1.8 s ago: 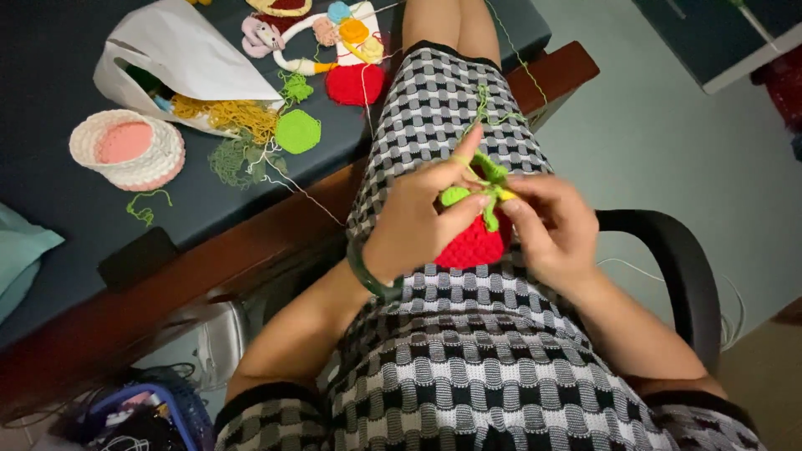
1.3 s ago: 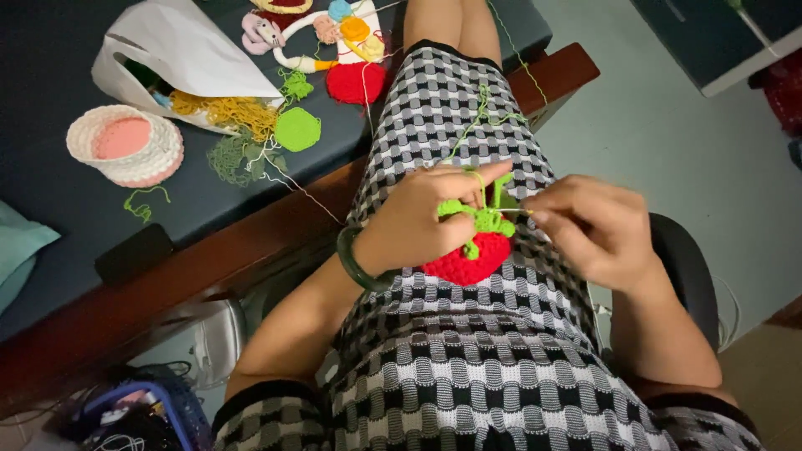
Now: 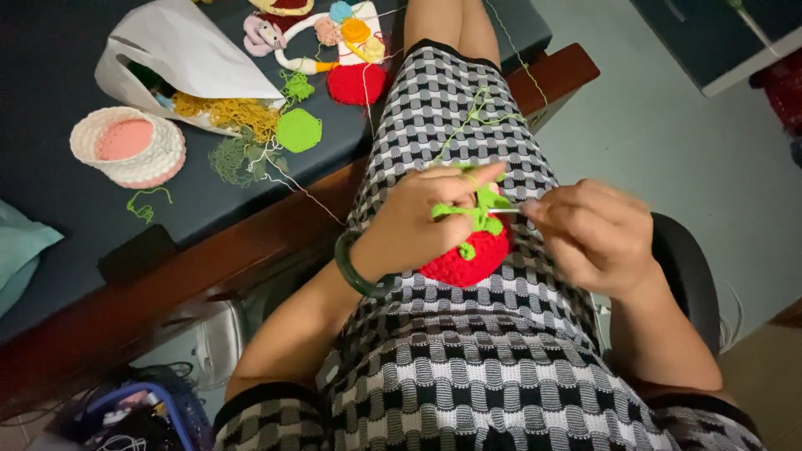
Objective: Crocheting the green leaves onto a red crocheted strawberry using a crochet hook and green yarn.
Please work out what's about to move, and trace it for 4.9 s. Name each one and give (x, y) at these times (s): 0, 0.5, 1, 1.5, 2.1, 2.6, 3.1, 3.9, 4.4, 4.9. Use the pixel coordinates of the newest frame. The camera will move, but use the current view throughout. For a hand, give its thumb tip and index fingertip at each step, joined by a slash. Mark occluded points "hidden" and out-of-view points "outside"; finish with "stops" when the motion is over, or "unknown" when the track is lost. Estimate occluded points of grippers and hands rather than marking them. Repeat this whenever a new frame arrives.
red crocheted strawberry with green leaves: (469, 241) (481, 240) (472, 230) (480, 229) (482, 232) (475, 200) (471, 207) (485, 214) (466, 244) (469, 246)
crochet hook with yellow handle: (516, 210) (515, 222) (512, 210) (541, 202) (529, 207) (510, 204) (494, 200) (508, 190) (509, 198) (518, 209)
left hand: (459, 220)/(500, 192) (493, 217)/(514, 165) (462, 207)/(491, 149) (469, 205)/(502, 158) (476, 198)/(506, 163) (477, 202)/(467, 130) (475, 219)/(491, 181) (489, 199)/(504, 184) (464, 214)/(484, 198) (484, 213)/(512, 147)
right hand: (550, 219)/(531, 211) (534, 229)/(509, 208) (533, 210)/(506, 200) (536, 205)/(509, 201) (543, 205)/(507, 207) (502, 200)/(492, 190) (532, 214)/(495, 202) (515, 199)/(508, 183) (538, 201)/(523, 201) (530, 218)/(500, 192)

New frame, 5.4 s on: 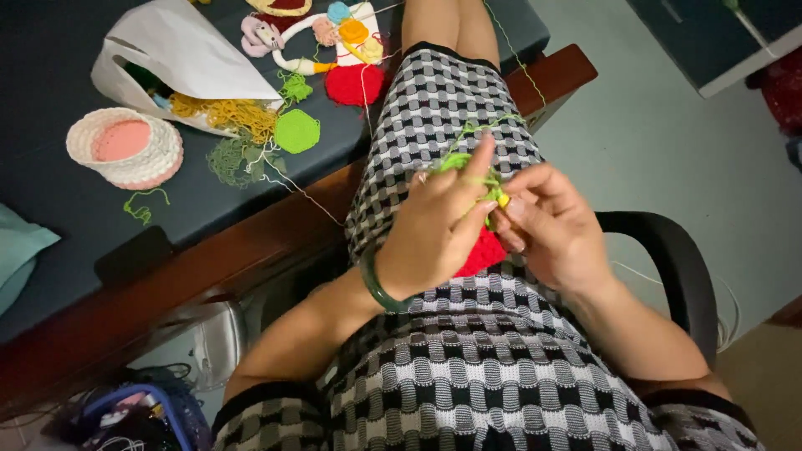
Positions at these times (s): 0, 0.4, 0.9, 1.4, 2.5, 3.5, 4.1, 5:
red crocheted strawberry with green leaves: (481, 232) (469, 245) (465, 249) (459, 256) (460, 255) (463, 242) (464, 211) (474, 213)
crochet hook with yellow handle: (503, 199) (504, 196) (510, 198) (512, 215) (510, 207) (512, 205) (501, 190) (528, 197)
left hand: (490, 199)/(486, 142) (482, 201)/(486, 196) (479, 213)/(486, 210) (463, 230)/(462, 240) (464, 220)/(457, 227) (471, 202)/(494, 169) (454, 187)/(478, 147) (476, 202)/(493, 152)
right hand: (512, 204)/(506, 194) (511, 203)/(509, 198) (532, 206)/(516, 203) (534, 217)/(523, 217) (531, 212)/(518, 208) (526, 207)/(499, 187) (507, 197)/(487, 176) (527, 194)/(500, 194)

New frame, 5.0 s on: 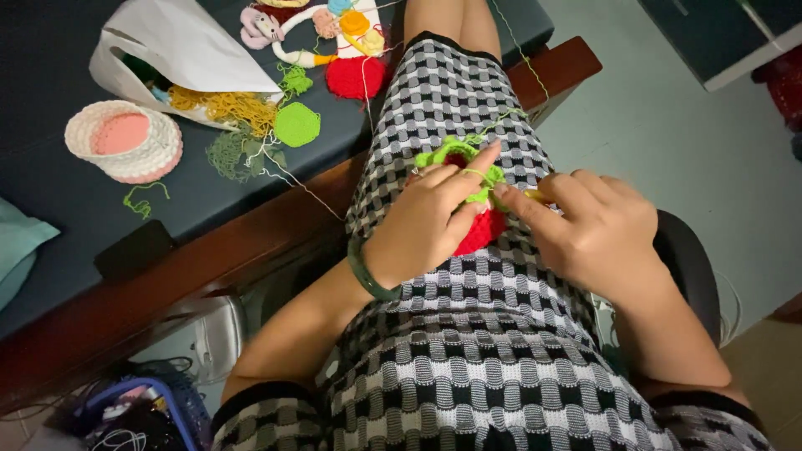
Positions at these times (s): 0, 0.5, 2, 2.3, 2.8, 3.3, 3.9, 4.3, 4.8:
crochet hook with yellow handle: (531, 194) (496, 190) (499, 185) (502, 177) (511, 194) (504, 187) (513, 192) (517, 206) (511, 193)
left hand: (479, 199)/(497, 149) (476, 199)/(472, 142) (484, 189)/(485, 126) (465, 189)/(482, 153) (474, 201)/(495, 171) (485, 192)/(492, 141) (472, 209)/(477, 205) (480, 207)/(506, 166) (460, 189)/(481, 135)
right hand: (530, 191)/(503, 192) (497, 199)/(493, 186) (502, 195)/(504, 171) (523, 186)/(509, 179) (517, 199)/(492, 178) (508, 195)/(502, 174) (547, 199)/(527, 194) (523, 210)/(496, 184) (514, 202)/(501, 181)

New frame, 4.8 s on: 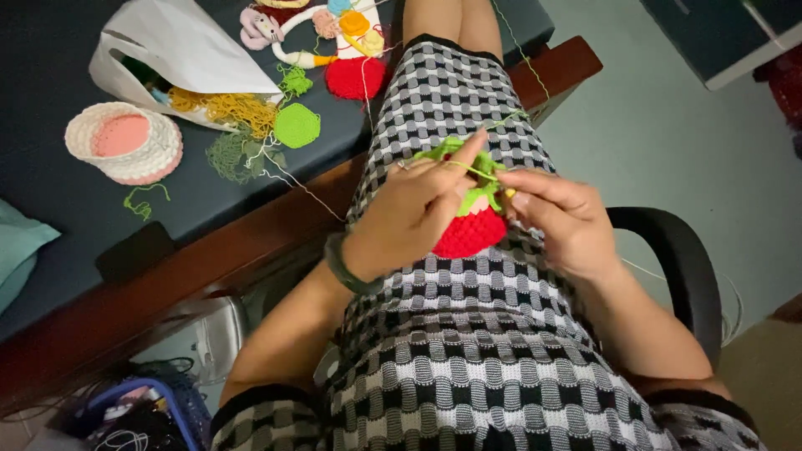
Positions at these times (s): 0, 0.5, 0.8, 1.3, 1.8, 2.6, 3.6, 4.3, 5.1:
red crocheted strawberry with green leaves: (470, 215) (469, 213) (472, 215) (471, 205) (468, 209) (468, 212) (469, 231) (474, 220) (478, 232)
crochet hook with yellow handle: (510, 193) (532, 198) (527, 199) (499, 196) (511, 194) (491, 204) (524, 200) (498, 192) (527, 210)
left hand: (459, 189)/(480, 135) (470, 207)/(489, 154) (473, 208)/(492, 157) (487, 200)/(494, 165) (466, 202)/(469, 179) (471, 208)/(485, 161) (462, 211)/(477, 202) (483, 189)/(484, 133) (465, 222)/(514, 157)
right hand: (513, 202)/(500, 181) (544, 203)/(508, 196) (540, 210)/(505, 198) (513, 208)/(496, 206) (517, 201)/(488, 190) (513, 209)/(483, 192) (530, 205)/(511, 188) (503, 202)/(496, 182) (539, 214)/(528, 210)

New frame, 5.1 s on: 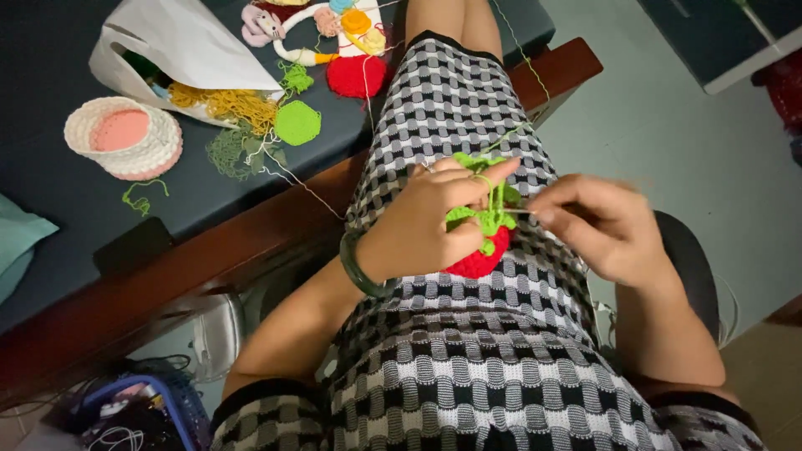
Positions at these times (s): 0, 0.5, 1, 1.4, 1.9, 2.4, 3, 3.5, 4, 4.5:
red crocheted strawberry with green leaves: (480, 233) (483, 220) (471, 220) (475, 218) (477, 216) (447, 195) (455, 201) (461, 206) (460, 209) (465, 201)
crochet hook with yellow handle: (529, 212) (517, 209) (535, 188) (530, 198) (525, 201) (506, 197) (505, 187) (485, 190) (481, 197) (493, 189)
left hand: (467, 224)/(516, 159) (481, 195)/(508, 151) (471, 200)/(494, 138) (471, 206)/(492, 144) (467, 203)/(494, 154) (468, 197)/(492, 157) (457, 192)/(468, 168) (452, 209)/(463, 199) (455, 212)/(468, 197) (477, 193)/(481, 136)
right hand: (541, 216)/(530, 212) (522, 217)/(501, 189) (551, 194)/(506, 191) (545, 193)/(501, 195) (558, 206)/(497, 198) (528, 213)/(498, 203) (512, 194)/(481, 180) (525, 205)/(485, 188) (513, 204)/(479, 189) (500, 191)/(495, 173)

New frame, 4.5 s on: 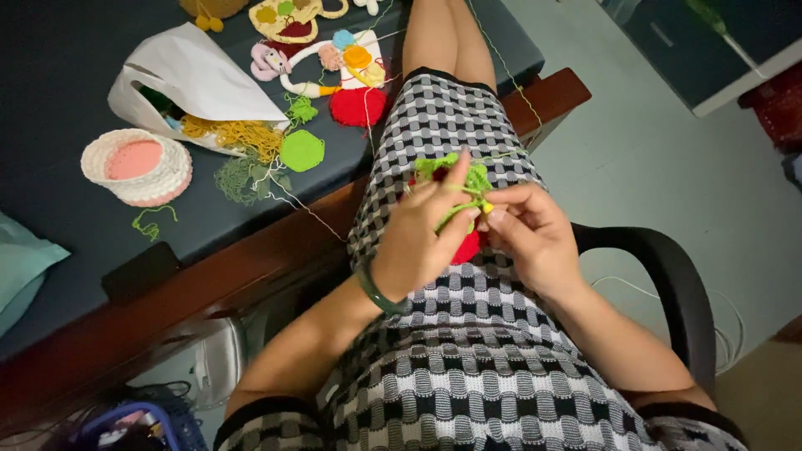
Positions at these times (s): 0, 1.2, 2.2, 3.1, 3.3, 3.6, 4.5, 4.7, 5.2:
red crocheted strawberry with green leaves: (460, 219) (440, 216) (458, 256) (463, 244) (463, 245) (464, 246) (465, 230) (451, 229) (452, 235)
crochet hook with yellow handle: (486, 208) (491, 214) (511, 232) (499, 214) (530, 209) (527, 217) (482, 206) (503, 209) (471, 216)
left hand: (471, 212)/(472, 159) (468, 217)/(481, 169) (454, 239)/(494, 207) (457, 225)/(477, 156) (459, 228)/(483, 164) (461, 229)/(484, 169) (481, 221)/(471, 190) (455, 217)/(466, 188) (458, 232)/(464, 230)
right hand: (493, 210)/(488, 193) (497, 218)/(482, 201) (522, 234)/(504, 232) (511, 221)/(491, 202) (535, 214)/(500, 211) (549, 208)/(490, 217) (494, 215)/(482, 205) (508, 217)/(478, 204) (516, 228)/(474, 209)

